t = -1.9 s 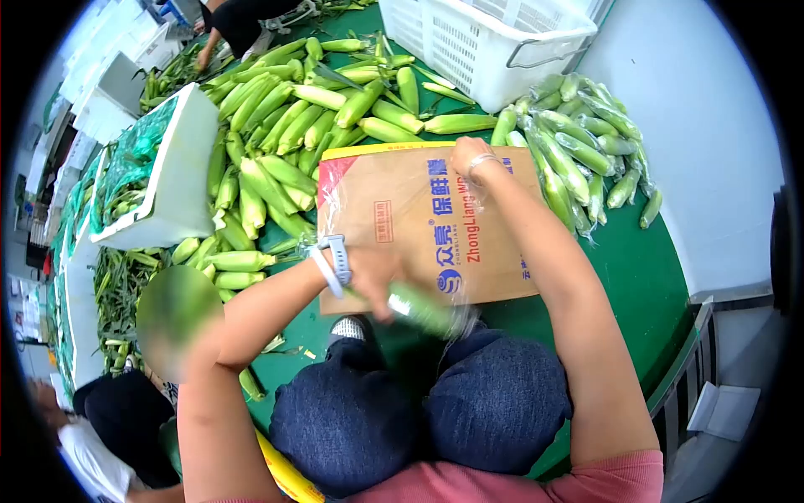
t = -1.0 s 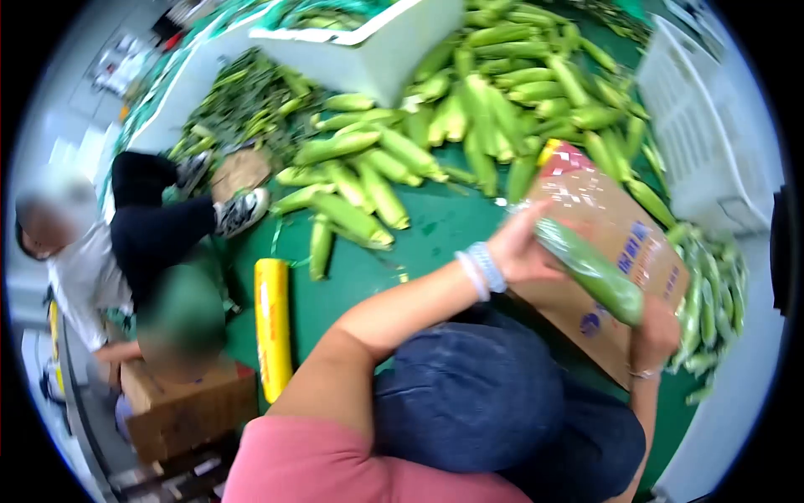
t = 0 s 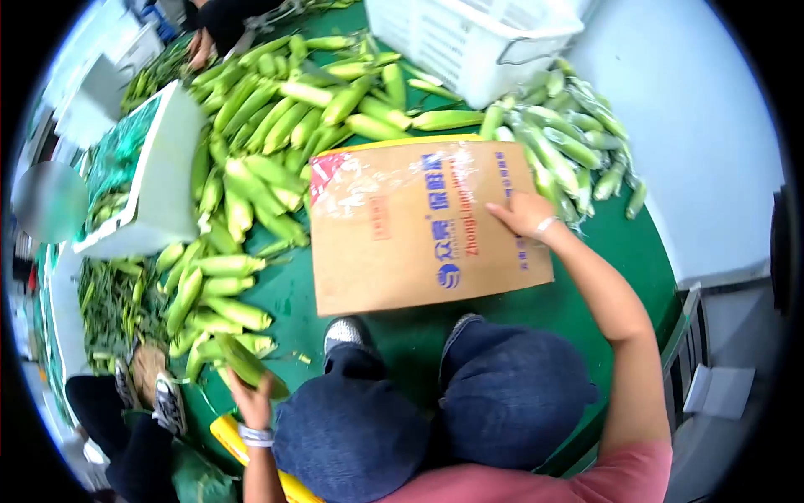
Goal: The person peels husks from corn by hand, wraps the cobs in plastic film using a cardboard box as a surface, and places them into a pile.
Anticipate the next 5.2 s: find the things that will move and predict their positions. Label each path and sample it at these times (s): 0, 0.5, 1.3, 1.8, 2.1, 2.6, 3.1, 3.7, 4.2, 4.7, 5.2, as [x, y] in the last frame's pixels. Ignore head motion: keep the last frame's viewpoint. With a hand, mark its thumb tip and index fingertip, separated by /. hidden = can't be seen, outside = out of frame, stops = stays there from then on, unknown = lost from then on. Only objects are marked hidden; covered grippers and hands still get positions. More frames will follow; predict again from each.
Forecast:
green corn cob: [249, 366] [431, 153] [434, 248] [415, 201] [446, 205] [293, 291] [359, 283] [581, 129] hidden hidden hidden
green corn cob: [245, 345] [245, 345] [245, 345] [245, 345] [245, 345] [245, 345] [245, 345] [235, 344] [370, 166] [408, 161] [405, 177]
left hand: [267, 377]/[237, 357] [418, 174]/[426, 135] [335, 299]/[330, 307] [431, 235]/[434, 180] [433, 228]/[435, 200] [285, 266]/[313, 268] [323, 257]/[314, 275] [235, 347]/[234, 332] [342, 198]/[336, 147] [404, 175]/[413, 136] [304, 261]/[301, 258]
right hand: [490, 208]/[513, 215] [555, 154]/[561, 169] [436, 264]/[429, 230] [428, 138]/[432, 134] [442, 147]/[440, 142] [408, 227]/[414, 194] [422, 258]/[401, 244] [590, 148]/[587, 143] [456, 200]/[482, 203] [417, 147]/[421, 145] [423, 192]/[417, 158]

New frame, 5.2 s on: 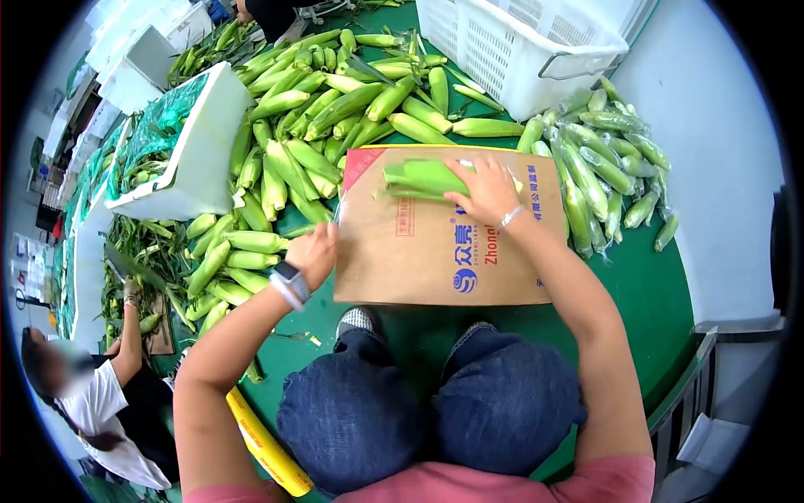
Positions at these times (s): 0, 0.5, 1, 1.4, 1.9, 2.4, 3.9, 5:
green corn cob: [433, 177] [433, 238] [479, 204] [333, 317] [341, 259] [597, 145] hidden hidden
green corn cob: [253, 370] [253, 370] [253, 370] [253, 370] [253, 370] [226, 329] [446, 165] [391, 340]
left hand: [328, 245]/[326, 242] [439, 280]/[435, 245] [452, 229]/[462, 192] [338, 308]/[354, 317] [328, 219]/[322, 227] [239, 331]/[222, 330] [356, 211]/[352, 209] [367, 332]/[398, 321]
right hand: [451, 194]/[448, 161] [449, 213]/[453, 192] [481, 163]/[482, 154] [468, 195]/[474, 174] [446, 268]/[442, 246] [626, 174]/[644, 156] [453, 177]/[455, 150] [469, 178]/[466, 163]

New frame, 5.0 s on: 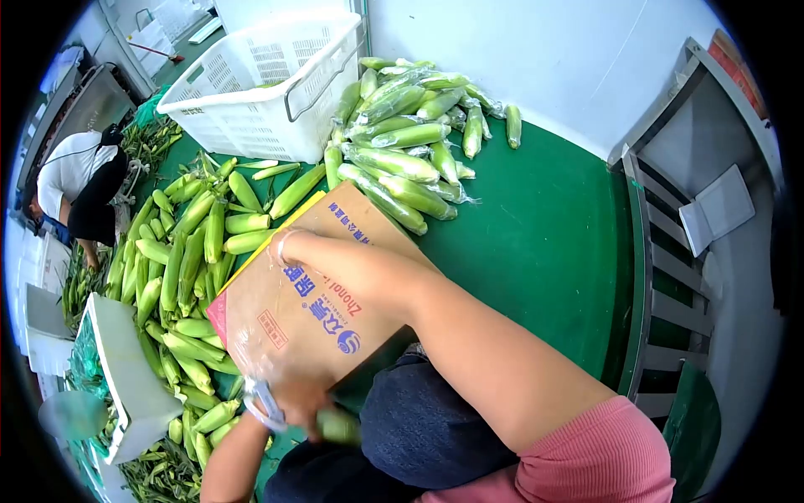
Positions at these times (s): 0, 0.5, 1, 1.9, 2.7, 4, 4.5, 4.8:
green corn cob: [334, 426] [254, 368] [392, 360] hidden hidden hidden hidden hidden
green corn cob: [297, 191] [297, 191] [297, 191] [297, 191] [297, 191] [297, 191] [272, 200] [304, 315]
left hand: [314, 433]/[330, 408] [232, 363]/[228, 317] [268, 416]/[313, 417] [245, 462]/[251, 469] [198, 347]/[207, 355] [224, 291]/[223, 290] [200, 284]/[193, 273] [207, 226]/[204, 219]
right hand: [292, 261]/[284, 249] [307, 422]/[303, 420] [430, 345]/[427, 317] [493, 356]/[497, 332] [363, 117]/[380, 136] [308, 199]/[303, 179] [281, 202]/[284, 181] [294, 278]/[291, 253]

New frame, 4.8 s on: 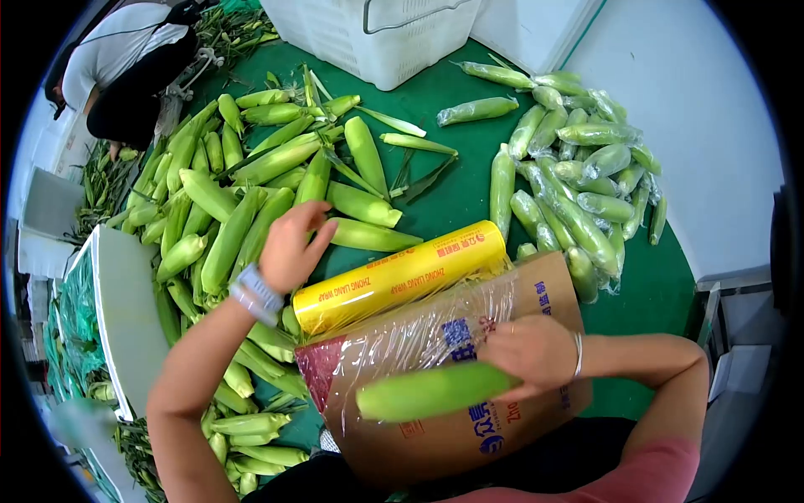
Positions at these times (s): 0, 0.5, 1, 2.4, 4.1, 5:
green corn cob: [437, 391] [448, 449] stops
green corn cob: [364, 155] [364, 155] [364, 155] [364, 155] [369, 156] outside
bunch of loose corn husks: [416, 143] [416, 143] [415, 130] [316, 161] hidden hidden
yellow roll of plastic film: [400, 277] [411, 259] [417, 249] [401, 256] [421, 248] [411, 313]
left hand: [330, 227]/[325, 210] [346, 169]/[349, 164] [414, 164]/[412, 114] [313, 168]/[314, 153] [364, 163]/[343, 159] [343, 367]/[410, 368]
right hand: [493, 399]/[491, 356] [396, 229]/[412, 208] [406, 234]/[410, 205] [402, 257]/[401, 235] [415, 254]/[412, 245] outside/[433, 494]

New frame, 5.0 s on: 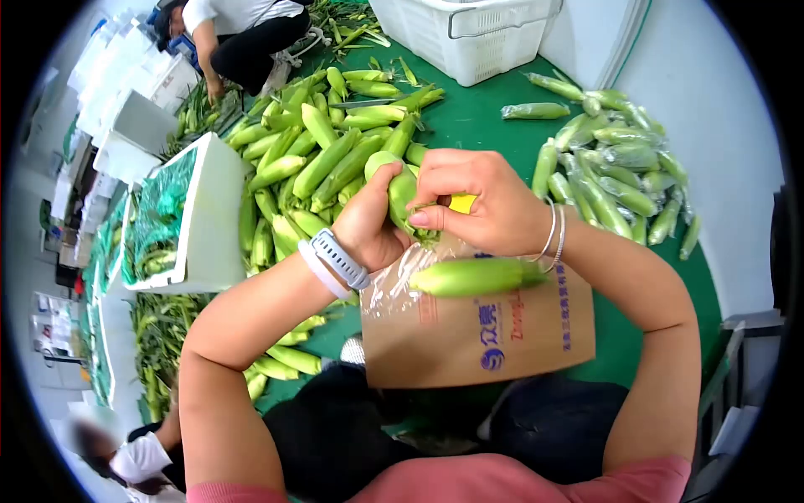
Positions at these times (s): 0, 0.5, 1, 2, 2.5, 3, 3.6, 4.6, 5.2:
green corn cob: [479, 277] [479, 277] [479, 277] [479, 277] [479, 277] [479, 277] [479, 277] [479, 277] [466, 347]
green corn cob: [400, 192] [446, 353] [319, 256] [471, 238] [432, 253] [442, 314] [489, 234] [430, 268] [593, 216]
left hand: [402, 161]/[436, 179] [421, 361]/[514, 393] [328, 247]/[328, 226] [444, 261]/[451, 219] [391, 309]/[374, 291] [420, 305]/[428, 299] [470, 257]/[476, 218] [355, 195]/[373, 189] [458, 364]/[469, 330]
right hand: [423, 219]/[430, 209] [498, 441]/[467, 445] [419, 359]/[411, 329] [559, 267]/[554, 272] [450, 264]/[441, 230] [457, 320]/[449, 293] [486, 203]/[484, 193] [468, 287]/[467, 261] [604, 227]/[618, 215]

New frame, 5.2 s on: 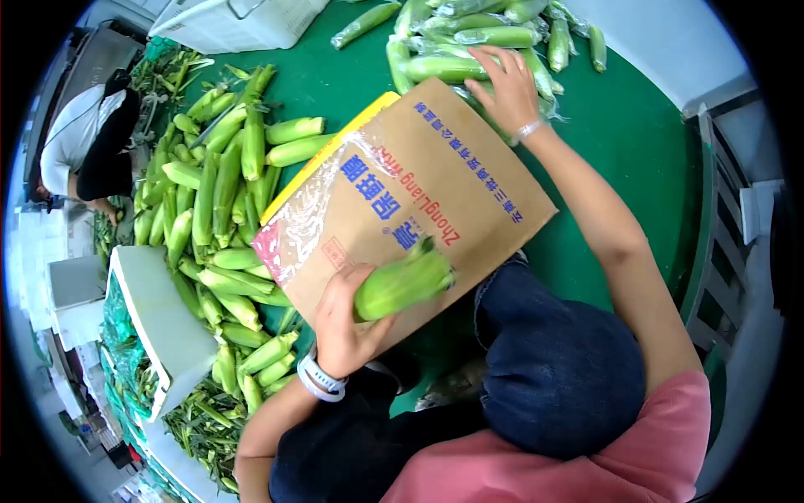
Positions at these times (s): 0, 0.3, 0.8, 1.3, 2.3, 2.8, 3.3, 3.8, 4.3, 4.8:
green corn cob: [402, 283] [354, 308] [249, 152] [351, 169] [352, 260] [407, 329] [262, 385] [297, 294] [347, 222] [482, 36]
green corn cob: [447, 69] [425, 74] hidden hidden hidden hidden hidden hidden hidden hidden
left hand: [393, 308]/[372, 269] [366, 316]/[301, 289] [253, 201]/[210, 172] [345, 202]/[323, 173] [397, 308]/[364, 264] [364, 364]/[382, 322] [239, 442]/[264, 402] [271, 326]/[258, 291] [279, 266]/[307, 269] [239, 272]/[234, 285]
right hand: [472, 73]/[479, 52] [399, 211]/[416, 214] [376, 171]/[411, 167] [340, 147]/[331, 144] [332, 222]/[317, 212] [339, 168]/[341, 158] [357, 186]/[344, 175] [326, 347]/[305, 309] [368, 181]/[333, 173] [494, 57]/[495, 43]

